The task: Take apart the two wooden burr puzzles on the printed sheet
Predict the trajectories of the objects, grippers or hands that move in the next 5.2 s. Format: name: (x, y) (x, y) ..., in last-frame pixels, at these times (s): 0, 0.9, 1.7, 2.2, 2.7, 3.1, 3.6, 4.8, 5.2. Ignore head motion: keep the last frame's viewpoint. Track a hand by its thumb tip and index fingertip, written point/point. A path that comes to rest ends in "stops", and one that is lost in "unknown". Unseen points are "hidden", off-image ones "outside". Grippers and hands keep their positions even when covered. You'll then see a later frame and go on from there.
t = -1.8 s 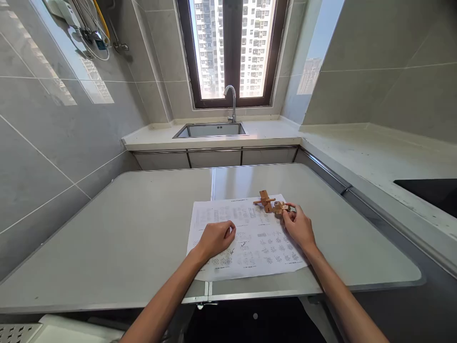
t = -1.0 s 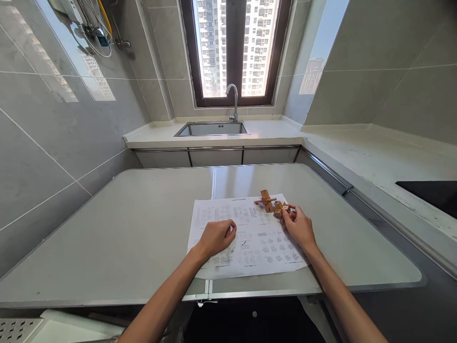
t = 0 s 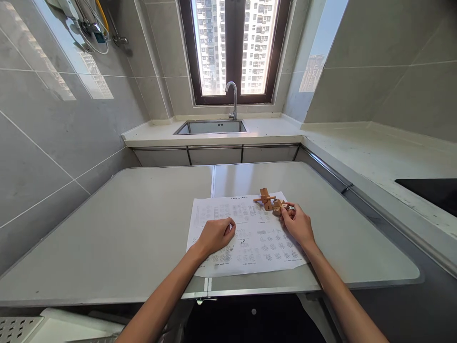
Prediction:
light wooden burr puzzle: (279, 207) (262, 211) (236, 220) (233, 224) (232, 221) (234, 223) (234, 222) (233, 222) (239, 216)
left hand: (233, 228)/(234, 231) (233, 227)/(234, 229) (244, 236)/(240, 210) (242, 236)/(243, 217) (240, 235)/(238, 214) (244, 237)/(239, 213) (244, 236)/(239, 215) (244, 238)/(241, 213) (231, 214)/(231, 212)
right hand: (283, 207)/(283, 207) (267, 212)/(266, 208) (243, 221)/(238, 215) (238, 233)/(237, 237) (236, 229)/(233, 229) (238, 228)/(238, 222) (237, 229)/(241, 224) (241, 216)/(229, 217) (235, 224)/(236, 209)

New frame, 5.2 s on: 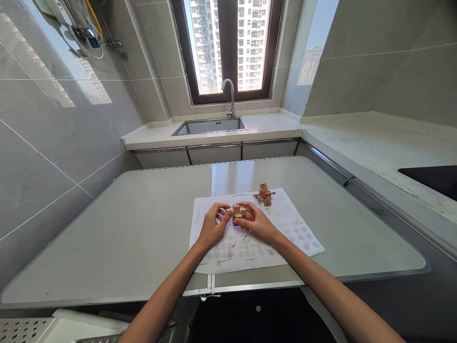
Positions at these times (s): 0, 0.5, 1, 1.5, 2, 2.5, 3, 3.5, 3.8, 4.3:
light wooden burr puzzle: (239, 213) (237, 215) (233, 214) (229, 212) (233, 210) (234, 210) (239, 213) (239, 216) (239, 218) (237, 221)
left hand: (231, 211)/(231, 209) (232, 213)/(233, 213) (227, 210)/(228, 211) (221, 202)/(223, 203) (230, 209)/(232, 208) (228, 207)/(229, 222) (233, 210)/(229, 231) (233, 218)/(223, 229) (234, 226)/(225, 233) (243, 234)/(236, 214)
right hand: (235, 221)/(236, 207) (232, 225)/(236, 208) (235, 217)/(239, 205) (235, 227)/(236, 212) (236, 218)/(236, 217) (237, 216)/(235, 217) (241, 213)/(238, 216) (248, 213)/(258, 217) (252, 219)/(258, 222) (245, 229)/(248, 225)

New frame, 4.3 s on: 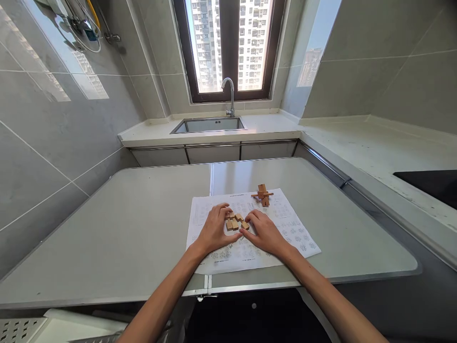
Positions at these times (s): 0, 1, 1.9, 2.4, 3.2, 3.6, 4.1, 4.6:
light wooden burr puzzle: (236, 222) (206, 210) (197, 205) (194, 208) stops
brown wooden cross burr puzzle: (263, 195) (263, 195) (263, 195) (263, 195) (262, 196) (248, 200) (238, 209) (237, 212)
left hand: (240, 234)/(234, 214) (216, 214)/(211, 203) (208, 206)/(202, 198) (207, 206)/(202, 199) (208, 207)/(202, 196) (235, 218)/(232, 199) (248, 224)/(239, 198) (246, 225)/(240, 202)
right hand: (243, 229)/(246, 225) (257, 242)/(250, 238) (259, 239)/(256, 242) (259, 240)/(256, 243) (264, 189)/(267, 192) (255, 194)/(252, 196) (246, 204)/(248, 209) (244, 208)/(246, 212)

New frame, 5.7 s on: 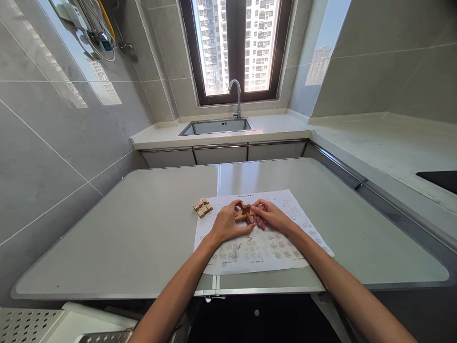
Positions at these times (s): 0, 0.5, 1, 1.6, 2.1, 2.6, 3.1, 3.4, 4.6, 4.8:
brown wooden cross burr puzzle: (244, 213) (244, 211) (250, 213) (260, 217) (258, 220) (251, 219) (253, 210) (250, 211) (246, 209) (245, 209)
left hand: (253, 227)/(245, 204) (253, 226)/(245, 200) (254, 225)/(248, 198) (251, 216)/(257, 214) (250, 211)/(248, 216) (244, 207)/(250, 214) (243, 205)/(252, 219) (263, 230)/(245, 197) (259, 224)/(252, 200) (258, 222)/(254, 200)
right hand: (251, 207)/(254, 211) (253, 205)/(253, 209) (257, 204)/(255, 206) (263, 205)/(260, 204) (260, 209)/(257, 208) (254, 213)/(254, 208) (257, 205)/(257, 205) (256, 205)/(255, 206) (256, 206)/(258, 211) (255, 209)/(255, 210)

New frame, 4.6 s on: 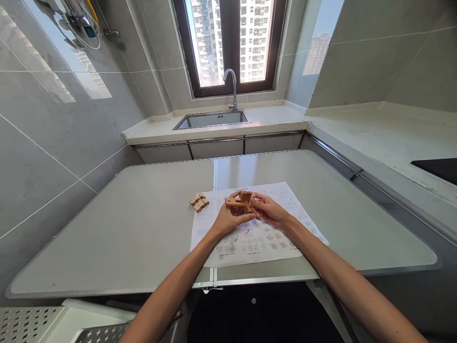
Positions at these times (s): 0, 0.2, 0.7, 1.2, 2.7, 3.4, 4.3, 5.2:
brown wooden cross burr puzzle: (241, 203) (241, 202) (240, 198) (239, 199) (245, 191) (245, 198) (238, 196) (241, 197)
left hand: (255, 217)/(248, 194) (254, 216)/(250, 193) (249, 209)/(244, 192) (240, 197)/(247, 202) (246, 201)/(249, 210) (241, 199)/(240, 213) (228, 192)/(229, 203) (235, 196)/(236, 209)
right hand: (251, 200)/(254, 204) (251, 202)/(251, 204) (252, 199)/(253, 201) (248, 203)/(245, 198) (252, 195)/(255, 196) (252, 193)/(249, 187) (252, 194)/(250, 199) (247, 207)/(245, 187)

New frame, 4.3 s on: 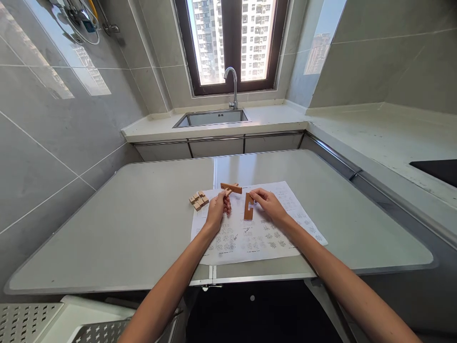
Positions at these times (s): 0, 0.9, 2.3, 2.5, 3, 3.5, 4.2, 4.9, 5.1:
brown wooden cross burr puzzle: (237, 194) (240, 196) (246, 204) (247, 208) (248, 213) (247, 214) (243, 214) (225, 201) (220, 198)
left hand: (227, 191)/(228, 201) (234, 194)/(235, 208) (240, 204)/(232, 215) (239, 208)/(233, 218) (240, 214)/(235, 225) (239, 213)/(232, 223) (256, 231)/(251, 201) (233, 202)/(229, 191) (229, 200)/(224, 190)
right hand: (251, 192)/(249, 198) (246, 205)/(244, 185) (267, 182)/(262, 190) (263, 183)/(261, 199) (250, 196)/(253, 206) (251, 197)/(253, 204) (247, 198)/(247, 203) stops

